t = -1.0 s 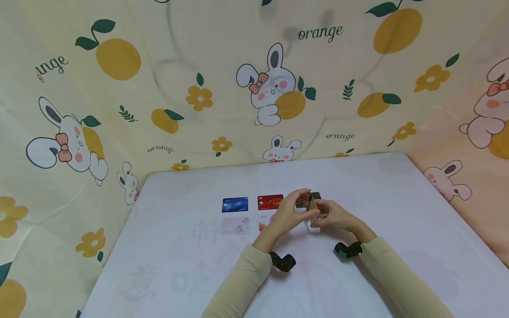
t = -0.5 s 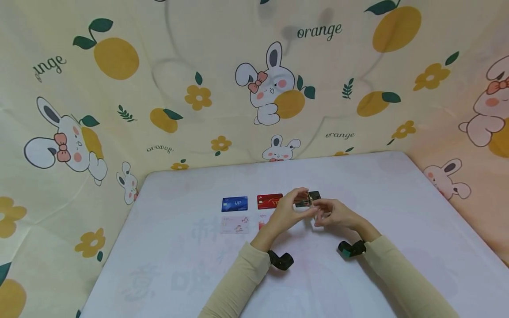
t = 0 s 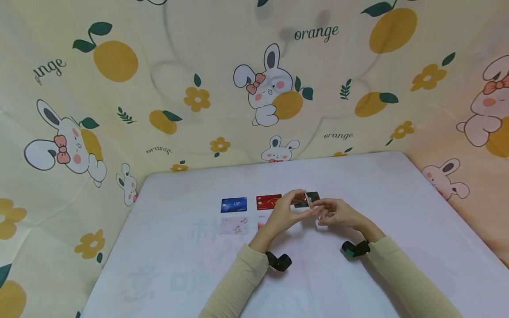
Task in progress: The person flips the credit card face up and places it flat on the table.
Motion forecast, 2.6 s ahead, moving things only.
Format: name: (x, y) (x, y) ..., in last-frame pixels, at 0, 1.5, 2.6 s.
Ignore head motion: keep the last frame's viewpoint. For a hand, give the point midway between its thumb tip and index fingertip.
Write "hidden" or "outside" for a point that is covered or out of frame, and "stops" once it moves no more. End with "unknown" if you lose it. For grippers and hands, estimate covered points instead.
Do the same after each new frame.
yellow gold credit card: (309, 202) (315, 212) (313, 216)
left hand: (314, 201) (309, 212) (306, 218)

